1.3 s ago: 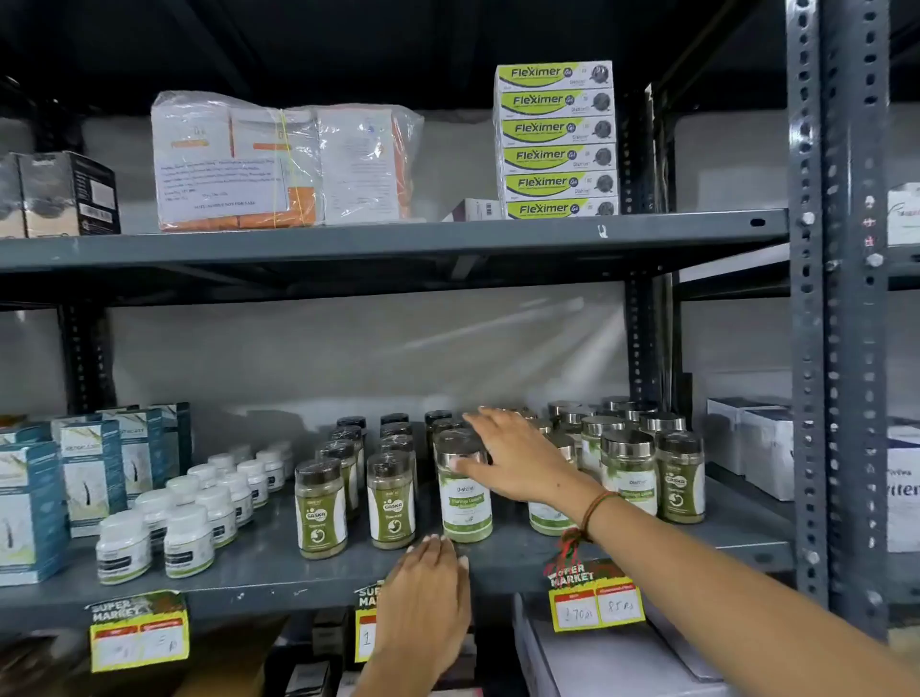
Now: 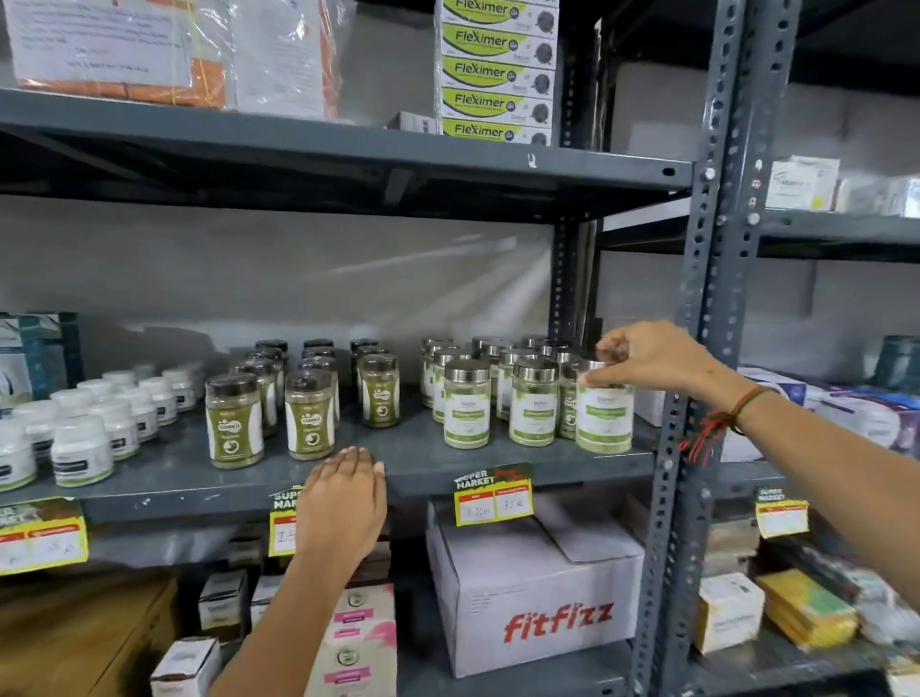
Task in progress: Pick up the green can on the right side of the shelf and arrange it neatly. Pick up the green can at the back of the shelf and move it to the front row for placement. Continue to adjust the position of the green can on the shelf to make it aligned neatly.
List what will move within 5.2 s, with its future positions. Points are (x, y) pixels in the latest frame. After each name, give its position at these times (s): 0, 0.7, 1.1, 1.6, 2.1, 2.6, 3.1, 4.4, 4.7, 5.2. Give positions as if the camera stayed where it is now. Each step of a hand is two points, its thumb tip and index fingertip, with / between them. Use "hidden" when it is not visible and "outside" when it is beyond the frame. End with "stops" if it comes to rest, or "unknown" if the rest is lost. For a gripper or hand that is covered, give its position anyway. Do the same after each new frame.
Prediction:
silver-lidded jar with white and green label: (605, 407) (625, 407) (621, 403) (621, 403) (621, 403) (621, 403) (621, 403) (621, 409) (621, 409) (601, 402)
dark-lidded jar with olive green label: (569, 401) (569, 401) (569, 401) (577, 402) (572, 326) (421, 335) (384, 404) stops
right hand: (574, 378)/(609, 365) (596, 386)/(634, 379) (580, 353)/(616, 336) (564, 397)/(575, 364) (562, 336)/(564, 295) (415, 348)/(415, 299) (378, 406)/(375, 361) (586, 368)/(608, 357) (605, 380)/(620, 373) (586, 384)/(589, 360)

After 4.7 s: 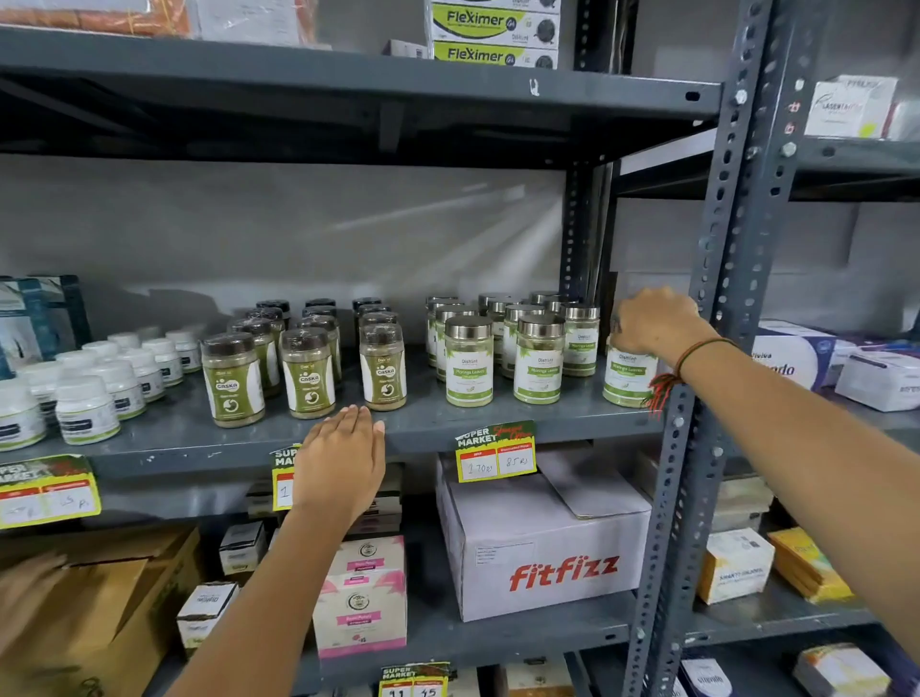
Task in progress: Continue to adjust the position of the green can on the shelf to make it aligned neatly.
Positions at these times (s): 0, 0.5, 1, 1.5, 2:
silver-lidded jar with white and green label: (630, 365) (609, 357) stops
right hand: (614, 335)/(631, 327) (595, 339)/(599, 314) (577, 324)/(588, 294) (516, 343)/(533, 321) (486, 309)/(506, 273)

